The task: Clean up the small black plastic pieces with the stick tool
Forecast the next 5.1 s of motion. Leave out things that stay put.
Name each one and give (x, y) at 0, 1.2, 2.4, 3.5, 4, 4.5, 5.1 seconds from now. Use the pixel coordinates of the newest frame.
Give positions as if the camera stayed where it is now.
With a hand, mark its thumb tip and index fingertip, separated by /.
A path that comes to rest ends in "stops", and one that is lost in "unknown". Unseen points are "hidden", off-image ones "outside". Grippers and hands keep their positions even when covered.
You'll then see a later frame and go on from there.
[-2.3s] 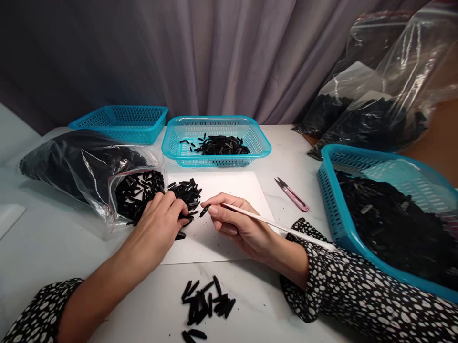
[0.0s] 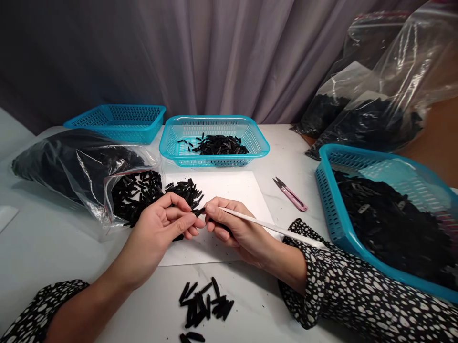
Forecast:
long white stick tool: (269, 226) (278, 227) (274, 208) (276, 228) (273, 224) (271, 231) (272, 229)
left hand: (200, 211)/(189, 212) (188, 213)/(184, 220) (196, 214)/(189, 230) (188, 223)/(186, 233) (196, 214)/(193, 213) (185, 223)/(182, 226) (182, 219)/(184, 223)
right hand: (204, 203)/(208, 218) (211, 200)/(211, 212) (224, 179)/(206, 207) (205, 207)/(200, 210) (208, 202)/(209, 219) (202, 207)/(205, 216) (204, 208)/(201, 211)

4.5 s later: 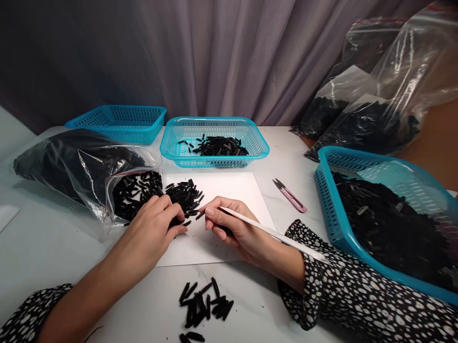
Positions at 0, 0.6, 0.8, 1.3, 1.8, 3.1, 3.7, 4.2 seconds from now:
long white stick tool: (270, 232) (272, 229) (272, 218) (268, 231) (268, 229) (260, 232) (267, 227) (269, 223)
small black plastic piece: hidden hidden hidden (199, 218) (200, 208) hidden hidden hidden
left hand: (185, 223)/(183, 226) (182, 219)/(184, 223) (186, 214)/(186, 218) (201, 217)/(198, 221) (195, 210)/(194, 204) (196, 211)/(194, 196) (194, 205)/(193, 198) (196, 206)/(190, 203)
right hand: (203, 207)/(205, 216) (204, 209)/(201, 211) (207, 203)/(208, 216) (200, 209)/(206, 222) (204, 203)/(203, 208) (203, 202)/(206, 212) (205, 199)/(211, 209) (205, 204)/(208, 206)

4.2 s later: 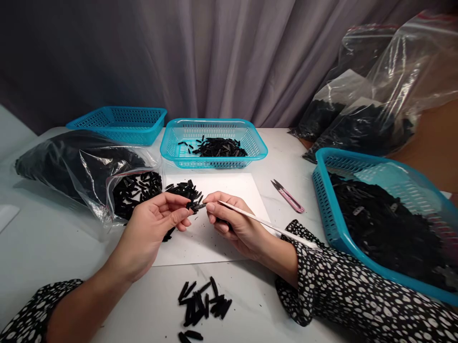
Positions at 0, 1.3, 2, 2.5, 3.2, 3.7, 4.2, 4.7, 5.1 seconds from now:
small black plastic piece: hidden hidden hidden hidden hidden (196, 202) (199, 213) (200, 211) (202, 209)
left hand: (195, 206)/(189, 203) (186, 208)/(190, 212) (199, 208)/(196, 198) (201, 209)/(194, 203) (197, 206)/(192, 204) (198, 207)/(192, 205) (203, 214)/(194, 208) (179, 216)/(180, 218) (174, 208)/(179, 216)
right hand: (205, 204)/(207, 206) (204, 203)/(201, 204) (204, 200)/(207, 214) (200, 207)/(206, 217) (203, 204)/(203, 209) (207, 202)/(205, 206) (203, 203)/(209, 220) (203, 206)/(202, 210) (207, 202)/(206, 208)

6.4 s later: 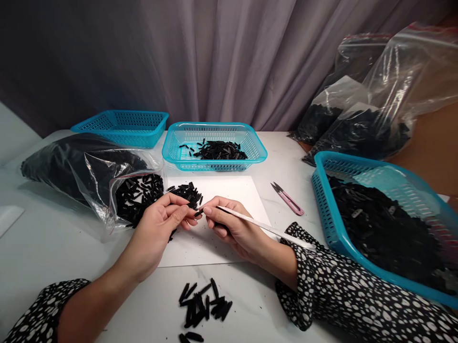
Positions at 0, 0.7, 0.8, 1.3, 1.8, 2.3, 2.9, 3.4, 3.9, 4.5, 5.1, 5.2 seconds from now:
long white stick tool: (263, 226) (269, 218) (263, 224) (268, 232) (271, 221) (257, 232) (262, 228) (265, 230) (268, 225) (268, 218) (271, 220) (273, 248)
small black plastic piece: hidden hidden hidden hidden hidden hidden hidden hidden hidden hidden (209, 219) (203, 254)
left hand: (195, 203)/(190, 207) (199, 208)/(193, 210) (202, 211)/(195, 214) (176, 229)/(175, 232) (179, 210)/(180, 218) (198, 211)/(197, 208) (176, 228)/(177, 228) (173, 218)/(176, 227) (193, 210)/(187, 221) (197, 211)/(191, 210) stops
right hand: (202, 207)/(205, 215) (212, 197)/(213, 215) (207, 201)/(210, 217) (204, 206)/(201, 209) (210, 201)/(212, 212) (201, 206)/(206, 219) (203, 205)/(210, 219) (203, 205)/(204, 214) (206, 204)/(202, 208) (210, 201)/(212, 217) (207, 208)/(205, 224) (197, 239)/(199, 252)

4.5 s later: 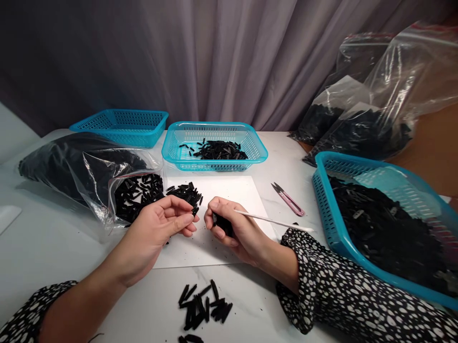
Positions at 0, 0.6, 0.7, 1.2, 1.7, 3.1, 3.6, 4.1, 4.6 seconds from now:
long white stick tool: (269, 219) (272, 221) (275, 249) (265, 237) (271, 228) (269, 233) (271, 236) (271, 226) (258, 239)
handful of black plastic pieces: (223, 224) (225, 228) (225, 228) (223, 229) (225, 229) (222, 228) (224, 229) (224, 225) (217, 233)
small black plastic piece: hidden (209, 220) (203, 256) hidden hidden hidden hidden hidden hidden
left hand: (197, 211)/(191, 211) (198, 213)/(194, 211) (196, 212)/(192, 210) (197, 214)/(190, 208) (196, 209)/(188, 217) (196, 216)/(196, 215) (161, 234)/(164, 235) (175, 218)/(172, 224) (199, 219)/(192, 243)
right hand: (210, 201)/(212, 218) (207, 209)/(205, 224) (197, 240)/(199, 253) (203, 207)/(204, 222) (204, 206)/(200, 215) (205, 205)/(208, 219) (205, 206)/(200, 209) (209, 202)/(208, 214) (198, 213)/(196, 217)

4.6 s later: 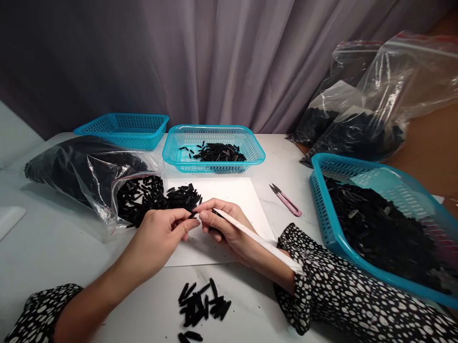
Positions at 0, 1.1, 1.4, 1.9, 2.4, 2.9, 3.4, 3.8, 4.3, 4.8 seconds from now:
long white stick tool: (255, 237) (266, 223) (266, 223) (266, 210) (262, 226) (263, 220) (265, 223) (266, 222) (251, 234) (256, 239)
handful of black plastic pieces: (215, 232) (224, 226) (225, 227) (223, 220) (220, 229) (223, 227) (225, 230) (224, 228) (213, 232) (217, 228)
left hand: (198, 218)/(192, 242) (198, 212)/(190, 222) (197, 212)/(190, 221) (197, 216)/(192, 223) (199, 220)/(193, 230) (185, 221)/(183, 231) (170, 227)/(175, 228) (174, 224)/(176, 229) (180, 213)/(180, 221) (198, 209)/(196, 219)
right hand: (197, 212)/(196, 216) (205, 205)/(198, 207) (205, 208)/(198, 208) (211, 200)/(213, 213) (202, 208)/(203, 218) (203, 208)/(204, 214) (204, 210)/(199, 213) (207, 210)/(203, 213) (197, 211)/(203, 221) (201, 207)/(202, 217)

